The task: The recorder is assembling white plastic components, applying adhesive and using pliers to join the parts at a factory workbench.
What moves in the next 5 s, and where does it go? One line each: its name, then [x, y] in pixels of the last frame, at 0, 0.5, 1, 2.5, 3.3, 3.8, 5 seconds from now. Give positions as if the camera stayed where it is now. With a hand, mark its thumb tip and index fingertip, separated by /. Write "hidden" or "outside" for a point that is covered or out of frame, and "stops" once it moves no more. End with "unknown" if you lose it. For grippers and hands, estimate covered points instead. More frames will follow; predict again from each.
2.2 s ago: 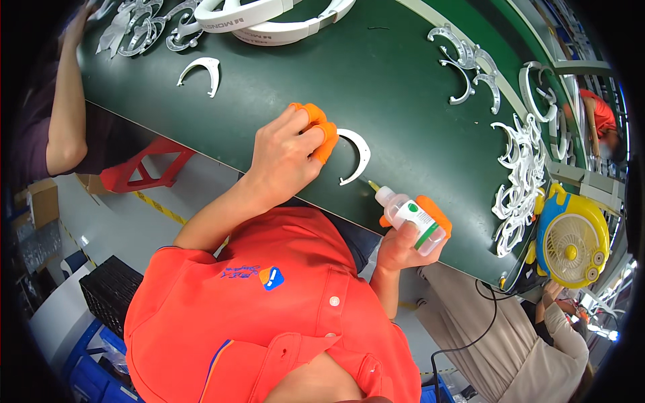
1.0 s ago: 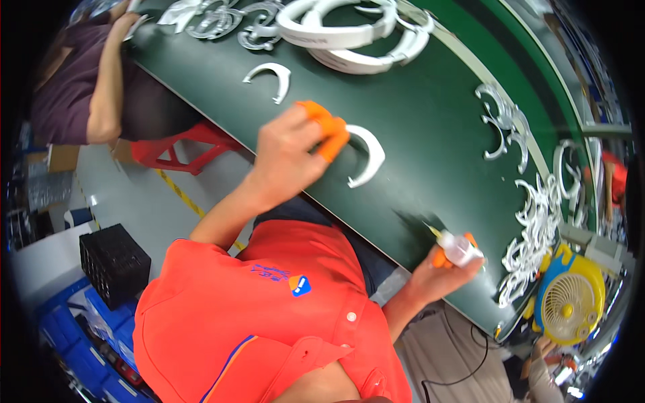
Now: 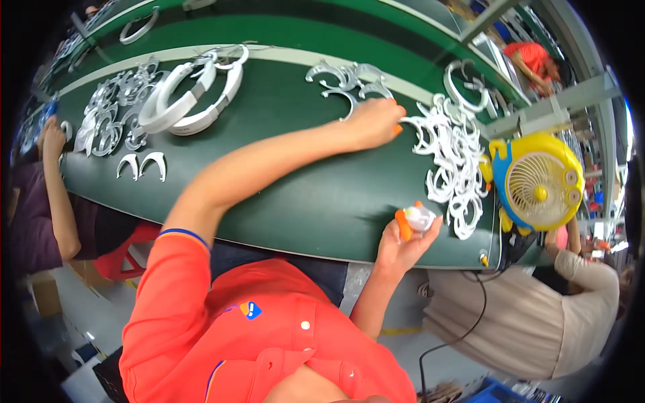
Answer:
clear glue bottle: [419, 219] [415, 225] [429, 221] [442, 225] [365, 225] [353, 224] [351, 232]
white curved plastic cover: [419, 126] [349, 185] [320, 212] [320, 212] [317, 213] [318, 214] [296, 191]
left hand: [394, 131]/[393, 125] [329, 171]/[327, 162] [328, 175]/[330, 160] [327, 171]/[342, 155] [295, 209]/[294, 200] [294, 211]/[293, 202] [270, 193]/[265, 192]
right hand: [442, 223]/[423, 207] [438, 224]/[417, 210] [453, 224]/[432, 206] [460, 229]/[444, 213] [372, 221]/[375, 212] [343, 218]/[360, 209] [338, 229]/[362, 219]

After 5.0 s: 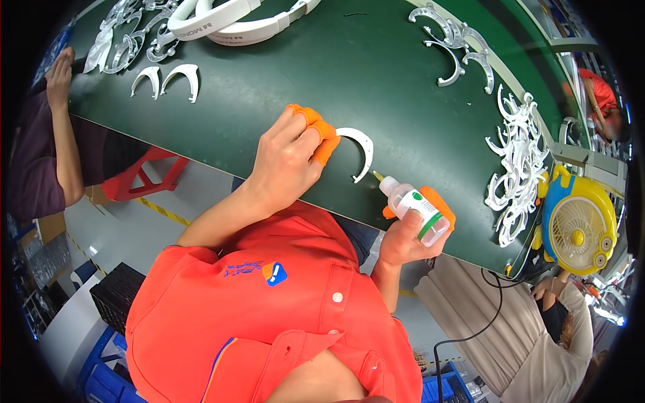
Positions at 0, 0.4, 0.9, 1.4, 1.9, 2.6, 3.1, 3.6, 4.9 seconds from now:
clear glue bottle: [414, 210] [417, 210] [425, 203] [513, 165] [506, 129] [513, 130] stops
white curved plastic cover: [365, 146] [366, 145] [367, 147] [160, 86] [130, 73] stops
white headphone headband: [215, 17] [215, 17] [215, 17] [215, 17] [215, 17] outside [340, 50] [366, 131] [361, 107]
left hand: [327, 138]/[323, 137] [326, 137]/[326, 133] [327, 138]/[327, 133] [147, 98]/[138, 99] [118, 84]/[112, 80] outside outside [360, 65]/[356, 57] [402, 90]/[400, 88]
right hand: [408, 209]/[429, 198] [410, 208]/[430, 199] [433, 199]/[436, 191] [512, 174]/[523, 154] [496, 128]/[515, 127] [498, 148]/[512, 142] [261, 104]/[286, 77] [312, 179]/[329, 169] [481, 86]/[472, 73]

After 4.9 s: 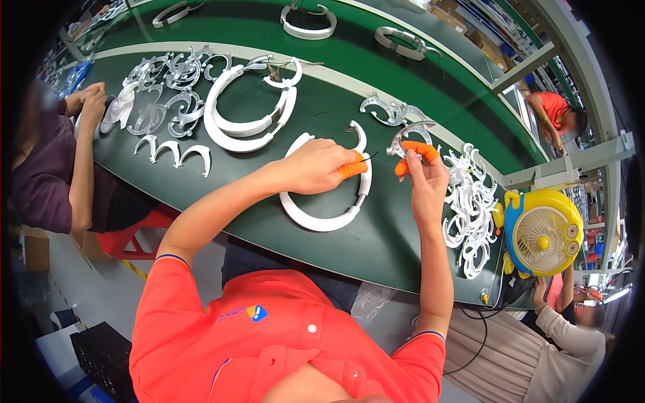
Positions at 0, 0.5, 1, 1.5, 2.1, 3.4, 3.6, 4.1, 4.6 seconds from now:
white headphone headband: [326, 185] [325, 186] [326, 185] [334, 187] [343, 193] [332, 217] stops
gray curved headphone yoke: [403, 135] [392, 134] [375, 134] [376, 128] [352, 103] [369, 153] [367, 151] [362, 147] [362, 146]
left hand: [353, 168]/[353, 167] [349, 170]/[350, 168] [359, 158]/[350, 155] [353, 143]/[354, 131] [343, 132]/[331, 124] [359, 163]/[365, 147] [359, 161]/[362, 147] [356, 158]/[359, 143] [352, 156]/[364, 140]
right hand: [411, 152]/[404, 143] [400, 154]/[396, 149] [378, 159]/[379, 146] [429, 159]/[430, 151] [386, 165]/[386, 162] [397, 169]/[408, 149] [382, 173]/[381, 163] [389, 163]/[390, 155] [388, 162]/[388, 153]

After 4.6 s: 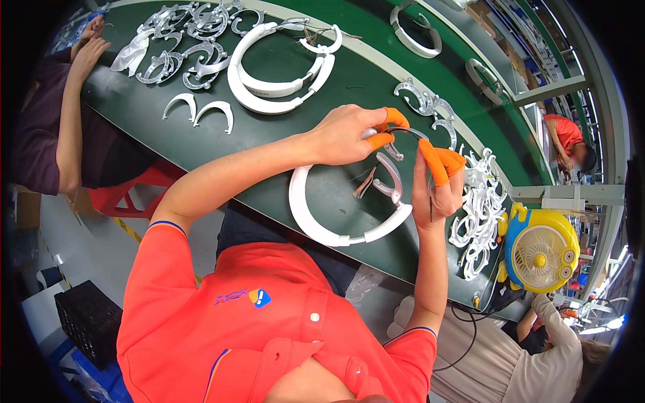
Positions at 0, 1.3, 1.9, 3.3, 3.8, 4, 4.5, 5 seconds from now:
gray curved headphone yoke: [398, 131] [398, 128] [399, 129] [396, 134] [387, 126] [388, 123] [385, 129] [390, 127]
left hand: [385, 139]/[399, 125] [397, 133]/[410, 123] [401, 134]/[411, 125] [402, 141]/[411, 132] [378, 133]/[381, 128] [377, 130]/[381, 125] [382, 135]/[391, 126] [380, 131]/[386, 126]
right hand: [422, 153]/[427, 145] [423, 154]/[431, 148] [423, 150]/[429, 146] [411, 146]/[425, 133] [414, 149]/[427, 139] [372, 189]/[371, 168] [404, 141]/[409, 123] [411, 139]/[413, 122]

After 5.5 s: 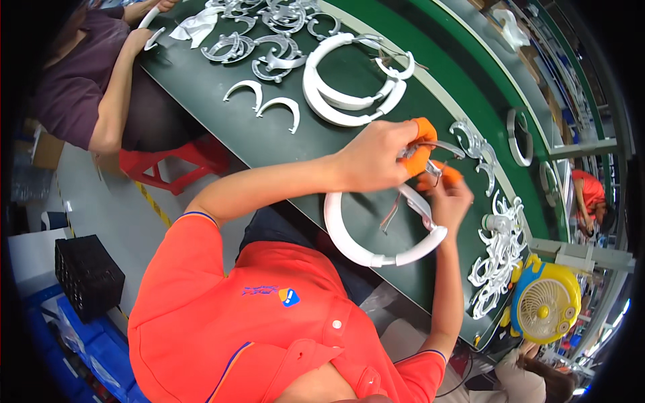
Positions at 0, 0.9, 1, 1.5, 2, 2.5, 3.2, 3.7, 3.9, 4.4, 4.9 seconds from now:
white curved plastic cover: [287, 103] [361, 143] [427, 185] [459, 170] [424, 162] [426, 160] [426, 153] [425, 161] [423, 156] [419, 154] [424, 159]
white headphone headband: [383, 217] [371, 238] [368, 228] [368, 212] [374, 221] [373, 223] [366, 225] stops
gray curved headphone yoke: [428, 145] [420, 192] [420, 168] [421, 142] [429, 150] [429, 155] [422, 154] [423, 161] [421, 157] [417, 155] [423, 161]
left hand: [422, 156]/[428, 144] [402, 178]/[423, 166] [411, 167]/[429, 156] [437, 157]/[443, 155] [430, 156]/[438, 153] [431, 170]/[440, 157] [432, 172]/[442, 159] [432, 175]/[445, 164] [432, 174]/[444, 163] [432, 175]/[444, 164] [438, 176]/[451, 165]
right hand: [432, 172]/[433, 164] [377, 174]/[381, 169] [416, 186]/[415, 181] [469, 202]/[470, 193] [438, 192]/[440, 186] [439, 190]/[447, 184] [446, 201]/[464, 184] [436, 195]/[441, 188] [434, 196]/[440, 188] [434, 195]/[439, 187] [457, 188]/[472, 180]

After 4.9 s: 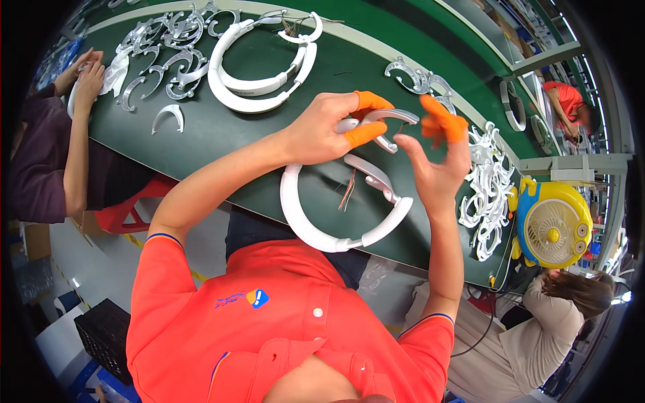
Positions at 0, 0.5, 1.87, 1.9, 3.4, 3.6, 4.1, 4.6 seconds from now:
clear glue bottle: [474, 157] [474, 157] [474, 157] [474, 157] [472, 153] [509, 167] [509, 187] [458, 208]
white curved plastic cover: [381, 115] [389, 125] [401, 16] stops
white headphone headband: [343, 201] [350, 200] [425, 35] stops
gray curved headphone yoke: [384, 117] [391, 126] [401, 16] stops
left hand: [375, 126]/[388, 109] [367, 138]/[377, 113] [362, 10]/outside [347, 10]/outside [370, 54]/[385, 38] [444, 162]/[453, 152] [380, 207]/[380, 199] [377, 175]/[380, 163]
right hand: [403, 131]/[417, 117] [405, 130]/[408, 111] [464, 199]/[462, 190] [464, 198]/[462, 190] [467, 152]/[487, 154] [502, 163]/[511, 161] [518, 197]/[508, 179] [472, 216]/[461, 198]

